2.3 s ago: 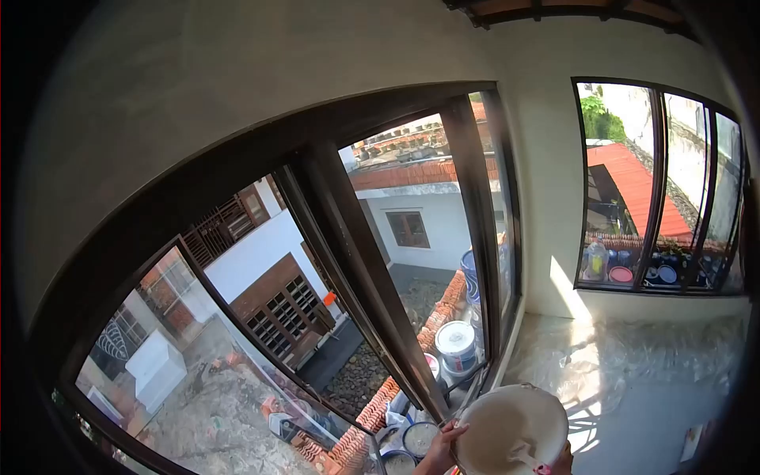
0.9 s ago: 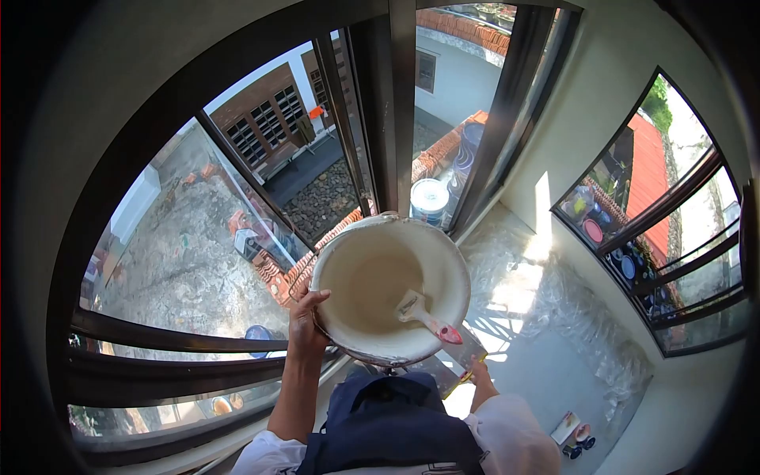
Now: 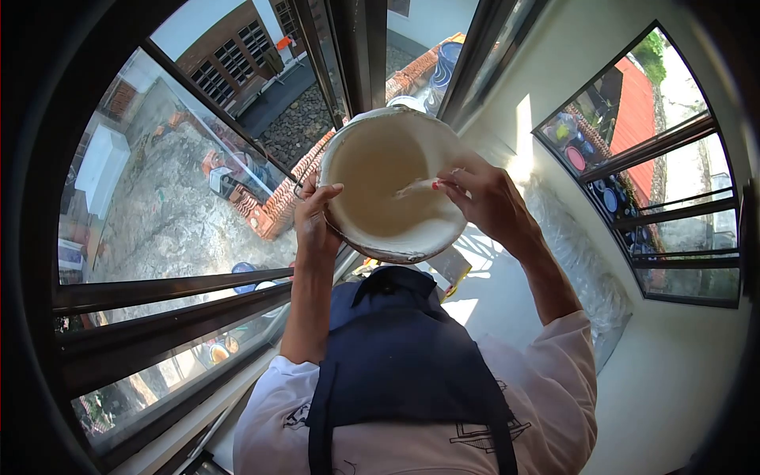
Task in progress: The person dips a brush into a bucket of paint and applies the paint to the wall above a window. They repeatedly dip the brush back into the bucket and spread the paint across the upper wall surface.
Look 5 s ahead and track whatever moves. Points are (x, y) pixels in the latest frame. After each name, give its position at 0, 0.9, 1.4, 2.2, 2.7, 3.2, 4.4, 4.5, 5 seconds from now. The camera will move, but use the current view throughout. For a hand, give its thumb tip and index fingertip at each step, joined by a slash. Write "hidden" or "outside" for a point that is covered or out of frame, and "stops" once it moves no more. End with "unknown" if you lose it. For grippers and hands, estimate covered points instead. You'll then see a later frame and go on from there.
white paint bucket: (395, 184) (420, 189) (410, 182) (359, 162) (369, 167) (362, 162) (351, 159) (351, 160) (362, 154)
red-tipped paintbrush: (425, 186) (438, 161) (419, 172) hidden hidden hidden hidden hidden hidden
left hand: (336, 189)/(334, 175) (362, 185)/(350, 187) (345, 182)/(344, 167) (292, 183)/(285, 173) (301, 184)/(298, 170) (296, 184)/(291, 168) (284, 181)/(285, 164) (283, 187)/(284, 170) (301, 177)/(292, 165)
right hand: (444, 191)/(448, 184) (434, 144)/(436, 147) (432, 150)/(432, 156) unknown

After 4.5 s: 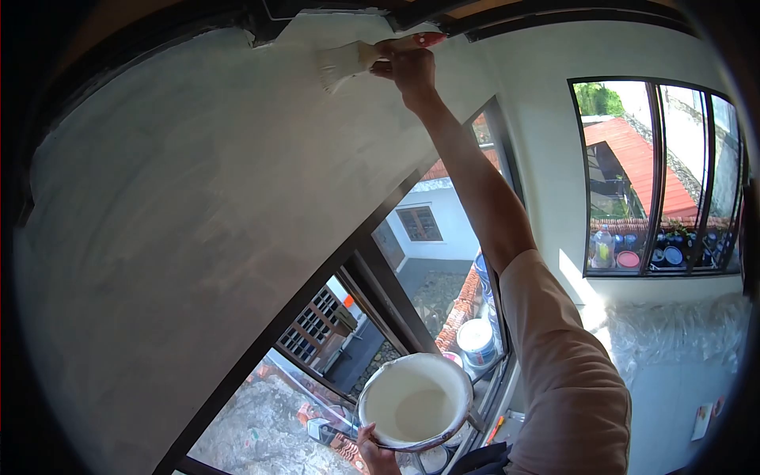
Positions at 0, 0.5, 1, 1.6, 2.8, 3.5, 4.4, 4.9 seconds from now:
red-tipped paintbrush: (380, 53) (267, 159) (413, 151) (332, 251) (375, 214) (404, 140) (154, 299) (249, 78)
right hand: (383, 49)/(377, 48) (251, 178)/(252, 164) (404, 153)/(405, 149) (325, 252)/(328, 240) (367, 214)/(365, 210) (399, 134)/(400, 135) (152, 323)/(147, 304) (250, 41)/(257, 51)

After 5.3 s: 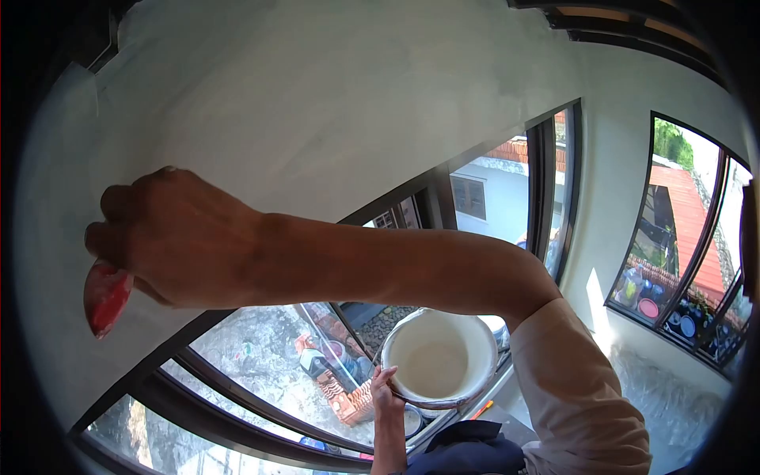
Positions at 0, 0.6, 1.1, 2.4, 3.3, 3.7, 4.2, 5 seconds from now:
red-tipped paintbrush: (109, 285) (248, 156) (479, 42) outside (446, 356) (449, 345) (447, 344) outside
right hand: (130, 235)/(125, 225) (244, 165)/(232, 152) (468, 35)/(470, 40) outside (441, 363)/(443, 359) (441, 348)/(445, 346) (442, 341)/(445, 340) outside

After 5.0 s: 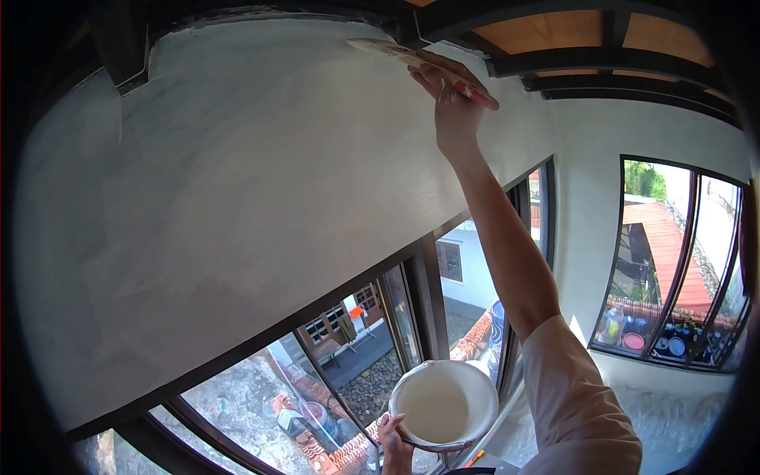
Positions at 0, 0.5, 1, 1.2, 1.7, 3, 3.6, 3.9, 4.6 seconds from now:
red-tipped paintbrush: (424, 65) (434, 70) (427, 58) (438, 112) (408, 55) (381, 66) (389, 111) (266, 279) (280, 366)
right hand: (430, 71)/(425, 59) (444, 71)/(433, 70) (429, 57)/(418, 52) (448, 107)/(439, 111) (403, 41)/(401, 63) (415, 18)/(413, 27) (393, 81)/(385, 99) (247, 287)/(250, 281) (269, 382)/(271, 372)

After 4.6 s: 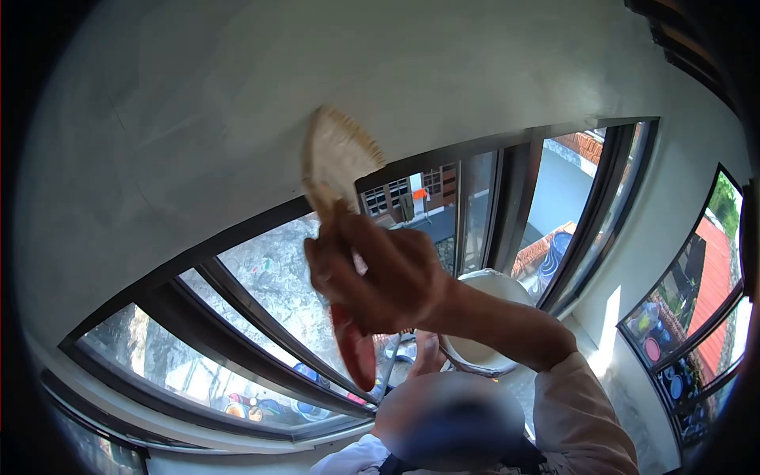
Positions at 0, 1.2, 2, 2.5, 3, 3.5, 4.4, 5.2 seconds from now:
white paint bucket: (487, 323) (487, 329) (486, 328) (487, 327) (486, 327) (485, 328) (490, 330) (500, 331)
red-tipped paintbrush: (344, 237) (608, 138) outside outside (86, 55) (155, 265) (320, 122) (619, 147)
left hand: (440, 313)/(442, 305) (447, 327)/(446, 317) (443, 324)/(439, 320) (446, 324)/(440, 321) (443, 322)/(436, 323) (447, 321)/(441, 319) (450, 321)/(449, 313) (458, 324)/(456, 319)
right hand: (322, 258)/(329, 244) (622, 128)/(619, 128) outside unknown

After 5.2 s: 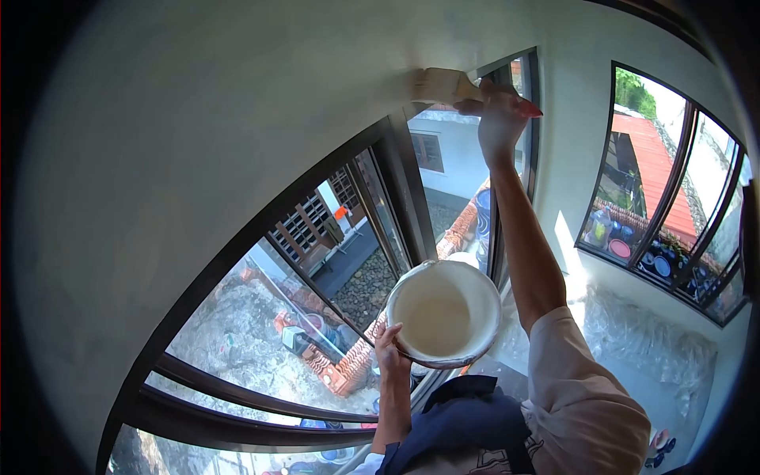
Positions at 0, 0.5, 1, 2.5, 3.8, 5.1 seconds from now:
white paint bucket: (443, 313) (452, 318) (491, 320) (494, 317) (474, 318) (468, 322)
red-tipped paintbrush: (475, 94) (471, 239) (510, 309) (501, 309) (486, 301) (482, 304)
left hand: (400, 325)/(396, 321) (411, 318)/(409, 314) (450, 317)/(449, 311) (453, 316)/(451, 312) (447, 317)/(446, 305) (445, 322)/(441, 303)
right hand: (486, 83)/(480, 87) (447, 238)/(444, 231) (508, 311)/(515, 311) (495, 309)/(497, 308) (476, 305)/(482, 298) (473, 308)/(478, 302)

